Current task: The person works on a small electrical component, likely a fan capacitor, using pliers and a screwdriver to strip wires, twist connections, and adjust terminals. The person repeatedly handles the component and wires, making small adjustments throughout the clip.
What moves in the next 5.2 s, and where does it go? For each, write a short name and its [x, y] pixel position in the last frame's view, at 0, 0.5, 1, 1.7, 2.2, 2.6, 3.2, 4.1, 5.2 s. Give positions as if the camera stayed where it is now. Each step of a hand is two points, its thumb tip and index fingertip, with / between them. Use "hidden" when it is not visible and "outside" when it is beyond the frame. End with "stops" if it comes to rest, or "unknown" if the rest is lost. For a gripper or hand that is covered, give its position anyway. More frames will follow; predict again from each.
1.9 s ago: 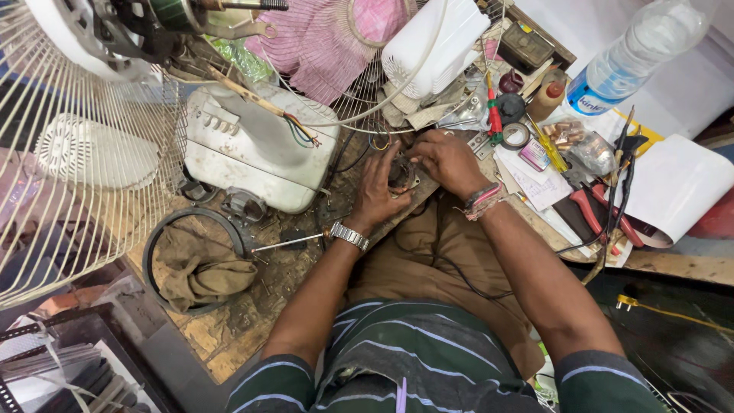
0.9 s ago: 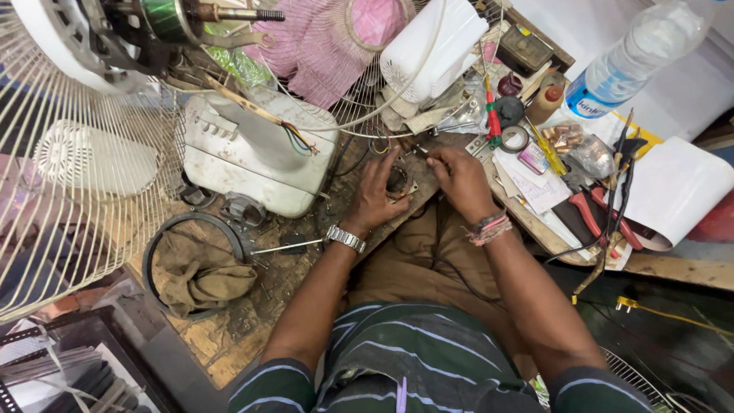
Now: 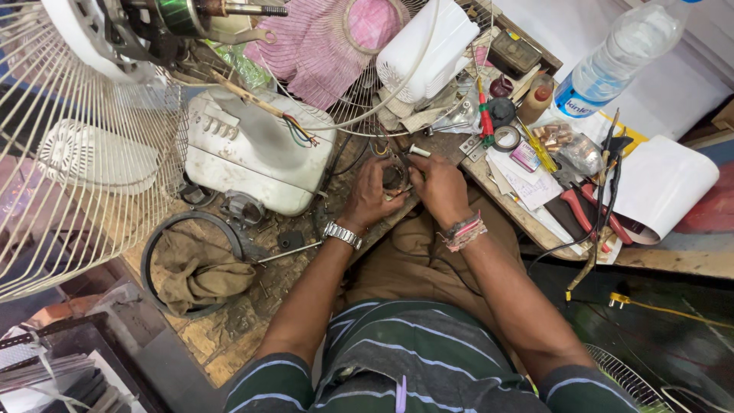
green-handled blade knife: [408, 165] [404, 160] [404, 161] [403, 158] [404, 160] [424, 162] [407, 168] [419, 187] [415, 180]
right hand: [412, 171]/[412, 159] [407, 167]/[405, 155] [410, 166]/[409, 155] [407, 166]/[404, 156] [405, 168]/[406, 158] [424, 160]/[426, 153] [412, 174]/[411, 165] [421, 181]/[419, 179] [418, 180]/[420, 177]

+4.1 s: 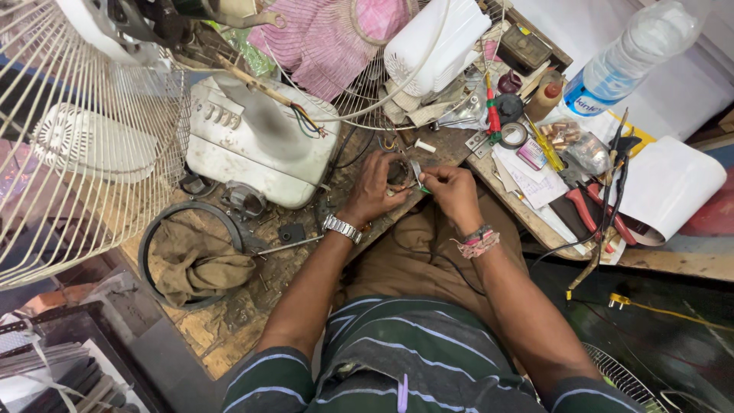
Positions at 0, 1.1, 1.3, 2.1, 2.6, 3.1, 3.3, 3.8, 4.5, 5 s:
green-handled blade knife: [421, 182] [417, 176] [416, 177] [413, 163] [411, 161] [410, 159] [410, 159] [437, 158] [440, 143] [440, 143]
left hand: [407, 193]/[397, 154] [408, 192]/[397, 153] [407, 192]/[397, 154] [408, 192]/[397, 152] [408, 192]/[396, 153] [405, 192]/[394, 151] [408, 191]/[394, 151] [408, 192]/[413, 160] [407, 191]/[391, 176] [407, 192]/[393, 176]
right hand: [423, 176]/[422, 174] [421, 175]/[423, 173] [416, 167]/[415, 165] [418, 168]/[417, 157] [417, 166]/[415, 154] [416, 168]/[414, 155] [413, 159]/[416, 153] [440, 151]/[443, 135] [410, 156]/[410, 159] [413, 168]/[417, 161]

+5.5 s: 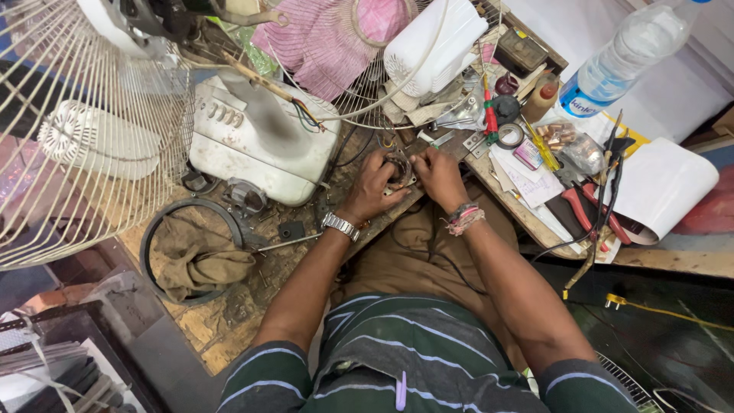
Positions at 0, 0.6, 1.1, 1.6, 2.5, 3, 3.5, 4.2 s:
left hand: [405, 193]/[391, 176] [408, 191]/[397, 155] [402, 192]/[390, 166] [405, 190]/[390, 163] [406, 190]/[393, 160] [408, 193]/[394, 155] [405, 193]/[399, 154] [403, 192]/[399, 153]
right hand: [413, 158]/[421, 165] [412, 157]/[410, 149] [399, 161]/[403, 158] [402, 146]/[405, 148] [403, 160]/[403, 149] [405, 147]/[407, 145] [462, 157]/[460, 146] [429, 240]/[422, 234]

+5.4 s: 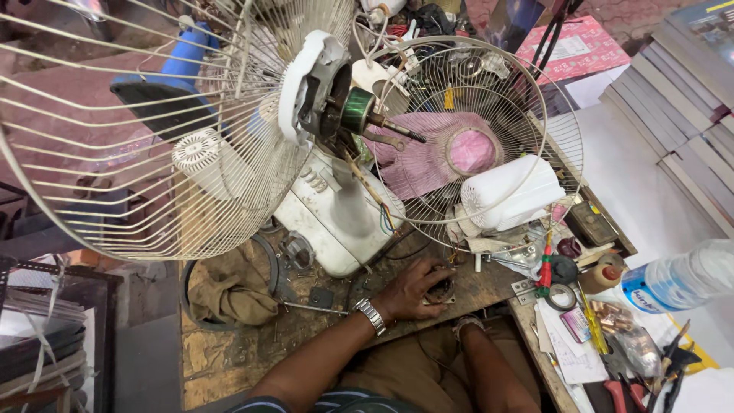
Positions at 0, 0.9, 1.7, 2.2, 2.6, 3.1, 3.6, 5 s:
green-handled blade knife: hidden hidden hidden [471, 350] [479, 347] [472, 358] [467, 301] hidden
left hand: [441, 311]/[452, 270] [440, 308]/[450, 269] [443, 303]/[454, 266] [437, 303]/[439, 272] [425, 301]/[431, 294] [432, 289]/[425, 282] [450, 303]/[441, 258] [442, 304]/[436, 253]
right hand: [438, 275]/[435, 277] [439, 273]/[438, 275] [473, 283]/[473, 284] [494, 357]/[488, 346] [479, 333]/[475, 321] [465, 323]/[459, 320] [468, 284]/[472, 278] [449, 283]/[454, 265]

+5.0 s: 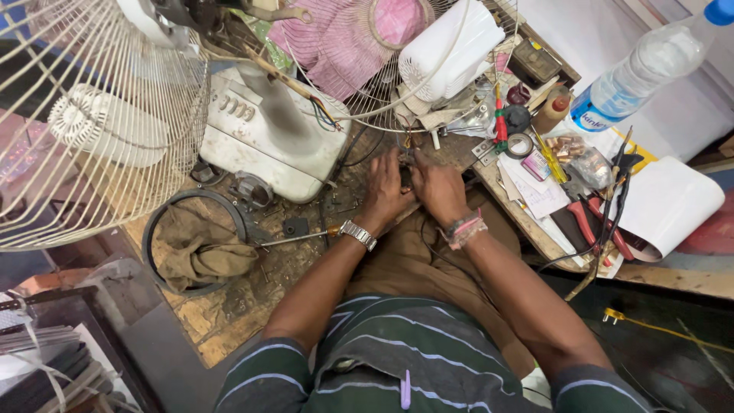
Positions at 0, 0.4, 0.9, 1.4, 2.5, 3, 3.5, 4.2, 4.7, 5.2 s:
green-handled blade knife: hidden hidden hidden [440, 170] [421, 165] hidden hidden [437, 194] [432, 173] hidden
left hand: [415, 193]/[395, 147] [415, 189]/[396, 144] [415, 185]/[396, 141] [422, 181]/[401, 144] [402, 162]/[400, 147] [402, 163]/[385, 132] [400, 165]/[381, 131] [409, 165]/[399, 158] [402, 163]/[401, 157] [403, 164]/[400, 158]
right hand: [415, 171]/[415, 152] [414, 174]/[416, 152] [413, 177]/[418, 158] [435, 161]/[436, 161] [424, 168]/[420, 156] [419, 174]/[412, 160] [420, 179]/[409, 158] [436, 182]/[433, 174] [433, 153]/[445, 130] [411, 162]/[414, 159]

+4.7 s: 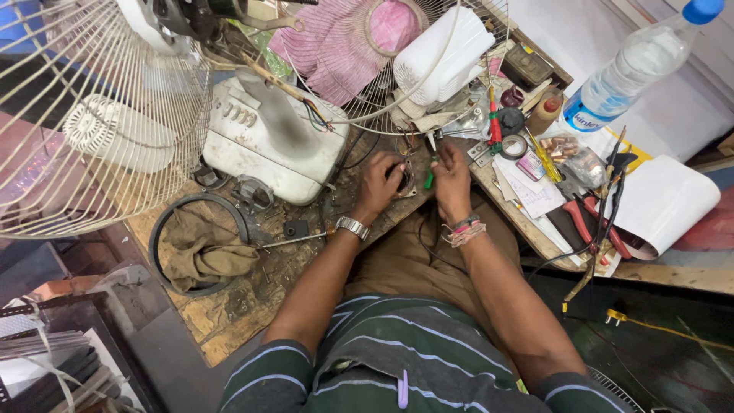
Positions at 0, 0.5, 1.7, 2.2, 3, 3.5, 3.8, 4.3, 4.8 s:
red-handled pliers: [580, 202] [580, 202] [580, 202] [580, 202] [580, 202] [569, 213] [570, 217] [640, 206] [542, 206]
left hand: [402, 166]/[400, 161] [402, 168]/[399, 162] [397, 165]/[394, 148] [398, 167]/[401, 157] [409, 195]/[405, 169] [406, 194]/[405, 175] [409, 194]/[407, 173] [410, 193]/[402, 172] [412, 192]/[400, 178]
right hand: [432, 156]/[443, 134] [410, 166]/[413, 163] [420, 150]/[414, 150] [414, 146]/[411, 147] [524, 205]/[534, 192] [572, 239]/[584, 238] [578, 245]/[591, 233] [626, 218]/[623, 213] [562, 215]/[531, 214]

